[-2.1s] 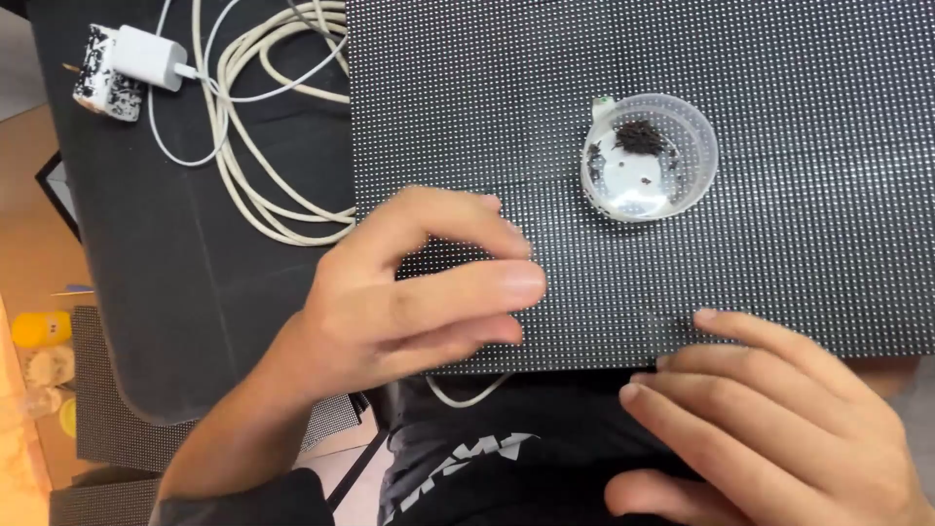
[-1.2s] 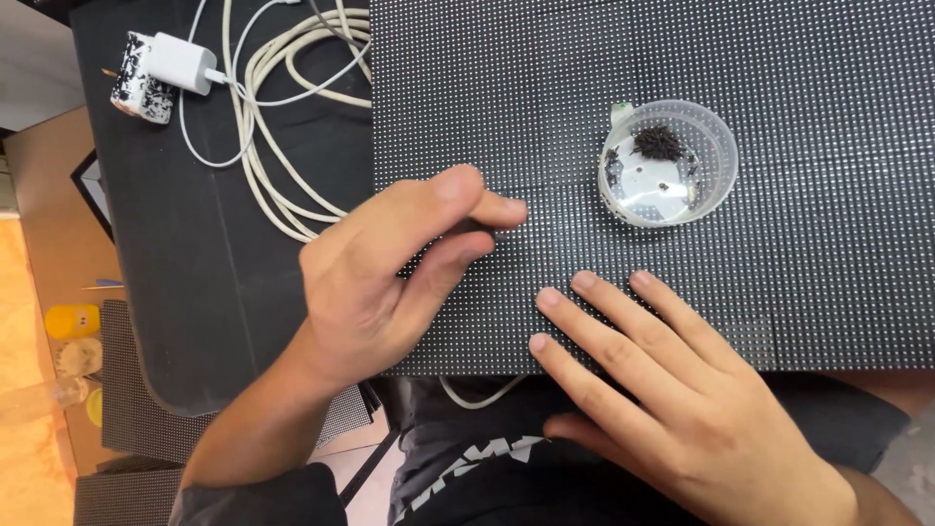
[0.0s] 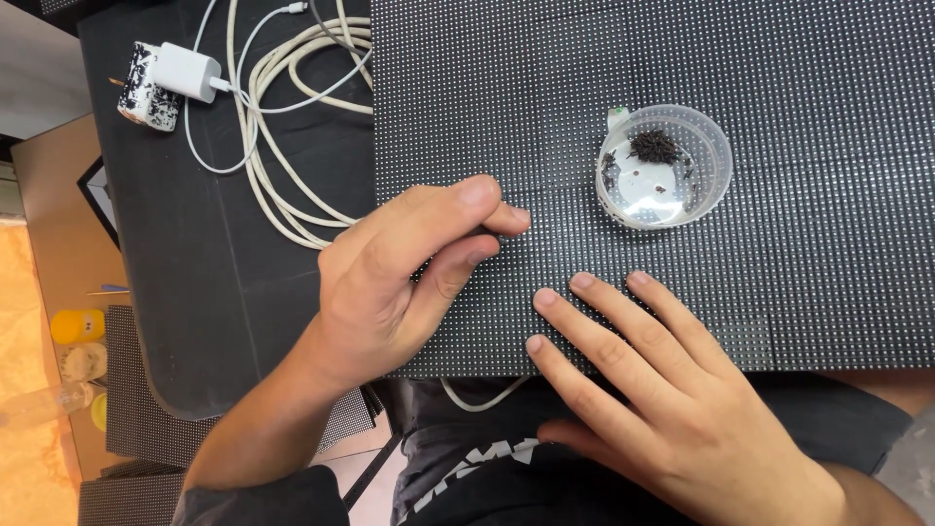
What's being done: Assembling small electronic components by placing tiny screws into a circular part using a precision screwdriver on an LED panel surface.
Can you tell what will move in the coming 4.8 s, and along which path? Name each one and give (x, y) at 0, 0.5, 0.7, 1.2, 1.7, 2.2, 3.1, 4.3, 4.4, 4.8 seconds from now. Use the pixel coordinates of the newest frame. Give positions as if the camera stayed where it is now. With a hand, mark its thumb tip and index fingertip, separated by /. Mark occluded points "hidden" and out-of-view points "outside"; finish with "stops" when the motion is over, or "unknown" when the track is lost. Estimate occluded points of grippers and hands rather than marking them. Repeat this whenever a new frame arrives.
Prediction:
left hand: (484, 245)/(481, 193) (486, 248)/(482, 202) (485, 248)/(483, 196) (484, 245)/(487, 200) (487, 245)/(490, 200) (484, 245)/(486, 200) (491, 228)/(514, 193) (512, 238)/(518, 205) (488, 233)/(520, 207) (511, 243)/(517, 211)
right hand: (532, 419)/(532, 345) (532, 423)/(532, 345) (532, 424)/(532, 345) (529, 427)/(529, 348) (529, 424)/(529, 347) (531, 427)/(532, 348) (536, 446)/(534, 355) (541, 508)/(543, 395) (546, 511)/(543, 398) (547, 521)/(545, 406)

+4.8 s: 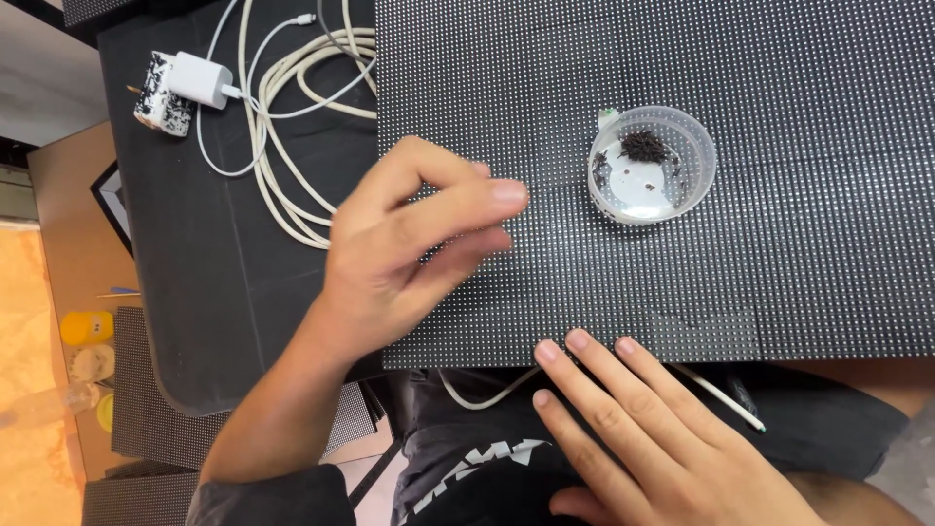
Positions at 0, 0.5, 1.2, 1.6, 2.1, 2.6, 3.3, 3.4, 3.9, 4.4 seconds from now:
black precision screwdriver with magenta cap: hidden hidden hidden (487, 220) (491, 227) (472, 208) (445, 231) (447, 238) (443, 225) (451, 218)
left hand: (505, 231)/(508, 196) (497, 223)/(506, 192) (502, 229)/(505, 189) (492, 232)/(509, 181) (502, 241)/(514, 190) (486, 215)/(492, 165) (453, 227)/(451, 151) (459, 231)/(462, 160) (447, 219)/(447, 154) (461, 214)/(465, 148)
right hand: (540, 499)/(538, 388) (538, 496)/(531, 386) (536, 494)/(533, 388) (535, 496)/(533, 393) (535, 495)/(533, 394) (551, 514)/(522, 463) (524, 472)/(541, 401) (520, 468)/(540, 401) (526, 458)/(546, 396) (517, 443)/(545, 387)

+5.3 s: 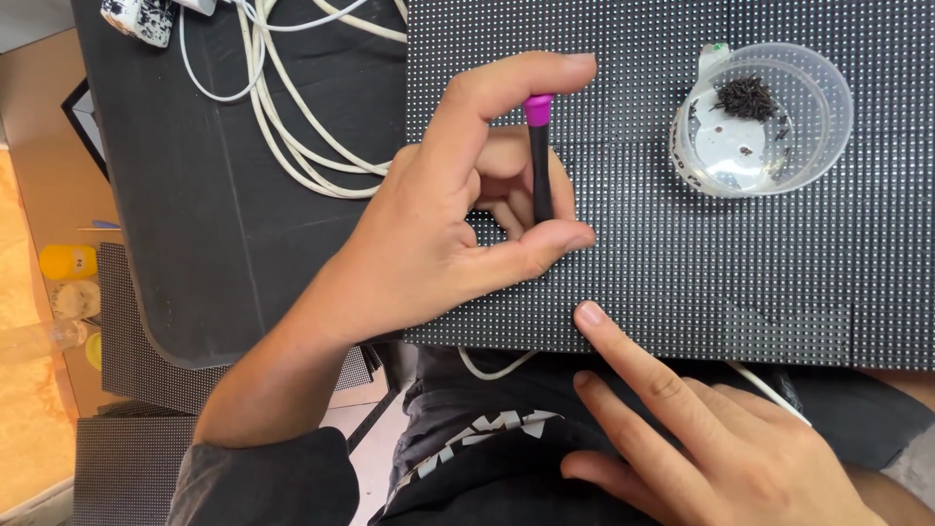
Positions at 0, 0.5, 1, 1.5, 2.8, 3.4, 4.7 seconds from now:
black precision screwdriver with magenta cap: (541, 175) (539, 174) (542, 175) (540, 170) (512, 157) (547, 179) outside
left hand: (587, 231)/(573, 71) (588, 234)/(573, 72) (587, 234)/(575, 78) (589, 231)/(574, 64) (559, 149)/(594, 87) (603, 175)/(634, 117) outside
right hand: (566, 446)/(603, 382) (567, 443)/(604, 383) (567, 443)/(604, 383) (567, 443)/(604, 383) outside/(572, 484) outside outside

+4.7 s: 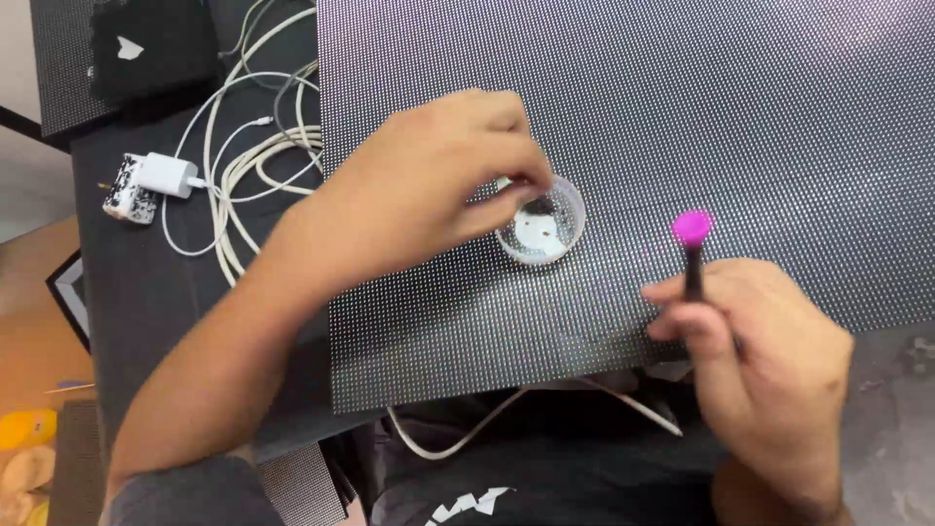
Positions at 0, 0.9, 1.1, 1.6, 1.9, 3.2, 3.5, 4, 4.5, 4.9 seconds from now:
black precision screwdriver with magenta cap: (694, 272) (681, 247) (688, 238) (674, 250) (581, 378) (464, 462) (441, 468) (437, 469) (436, 470) (438, 421)
left hand: (533, 199)/(537, 193) (540, 176)/(510, 193) (533, 188)/(533, 185) (511, 191)/(518, 191) (440, 197)/(435, 200) (446, 278)/(442, 277) (442, 272)/(428, 290) (424, 271)/(425, 294) (425, 294)/(450, 271) (411, 396)/(475, 391)
right hand: (685, 301)/(651, 297) (659, 272)/(668, 243) (654, 270)/(670, 243) (647, 279)/(659, 249) (605, 386)/(577, 359) (480, 447)/(472, 428) (476, 455)/(476, 425) (476, 457)/(476, 427) (474, 453)/(474, 426) (494, 434)/(486, 406)

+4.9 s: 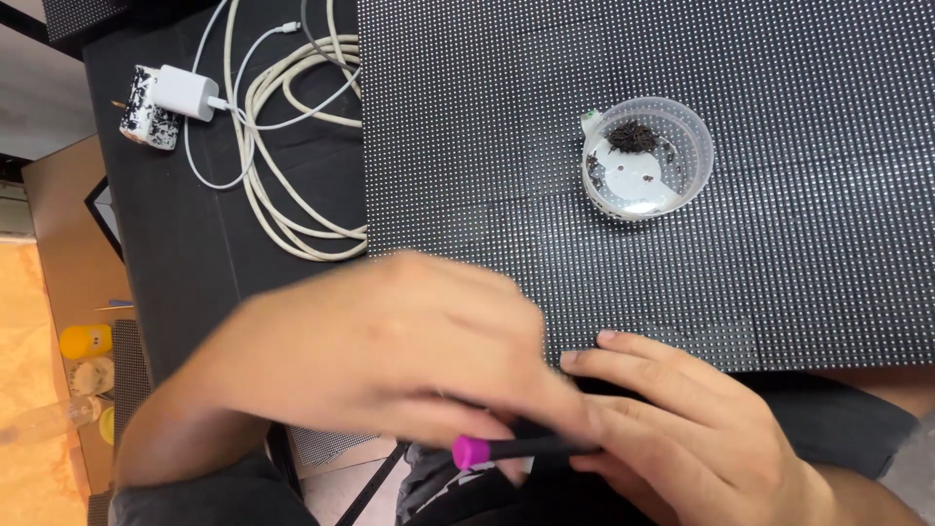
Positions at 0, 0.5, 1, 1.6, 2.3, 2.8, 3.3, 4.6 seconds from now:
black precision screwdriver with magenta cap: (526, 447) (489, 184) (493, 170) (501, 190) hidden hidden hidden (521, 202)
left hand: (515, 451)/(595, 433) (530, 220)/(473, 95) (523, 187)/(514, 114) (533, 200)/(524, 143) (555, 232)/(568, 192) (556, 244)/(563, 198) (540, 227)/(578, 193) (536, 215)/(571, 182)
right hand: (585, 452)/(576, 415) (519, 435)/(526, 366) (479, 406)/(511, 302) (494, 436)/(498, 346) stops

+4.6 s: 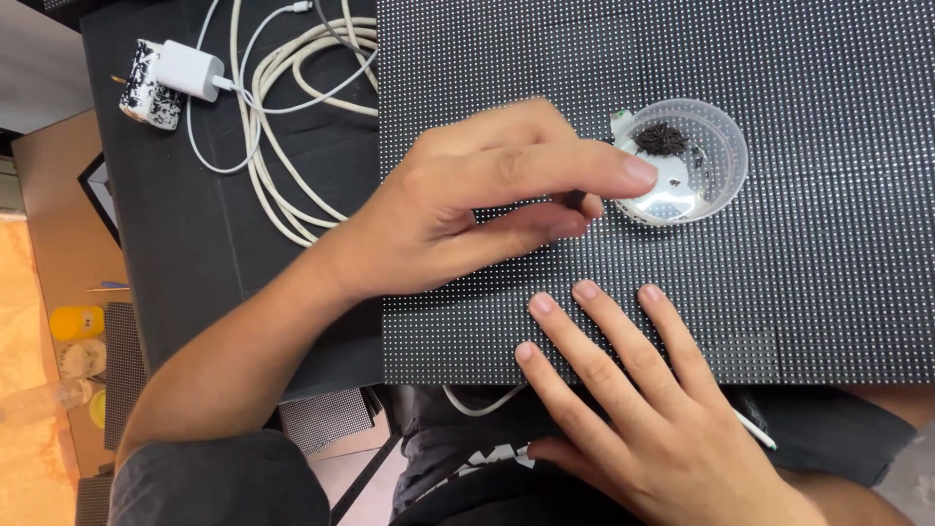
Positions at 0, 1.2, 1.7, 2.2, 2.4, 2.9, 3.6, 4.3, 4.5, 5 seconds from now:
black precision screwdriver with magenta cap: (571, 200) (568, 209) (483, 65) (418, 61) (447, 26) (461, 44) (444, 54) (418, 58) (431, 57) outside
left hand: (583, 215)/(632, 181) (557, 219)/(637, 190) (496, 92)/(506, 34) outside/(443, 67) (437, 1)/(496, 13) (483, 42)/(514, 43) (478, 69)/(501, 62) (451, 71)/(492, 73) (458, 61)/(504, 62) (392, 15)/(464, 38)
right hand: (519, 440)/(522, 347) (517, 438)/(519, 351) (523, 451)/(521, 354) (527, 500)/(538, 383) (533, 513)/(548, 401) (520, 500)/(544, 365) (479, 400)/(531, 264) (441, 413)/(475, 293) (471, 470)/(491, 363) (658, 250)/(693, 199)

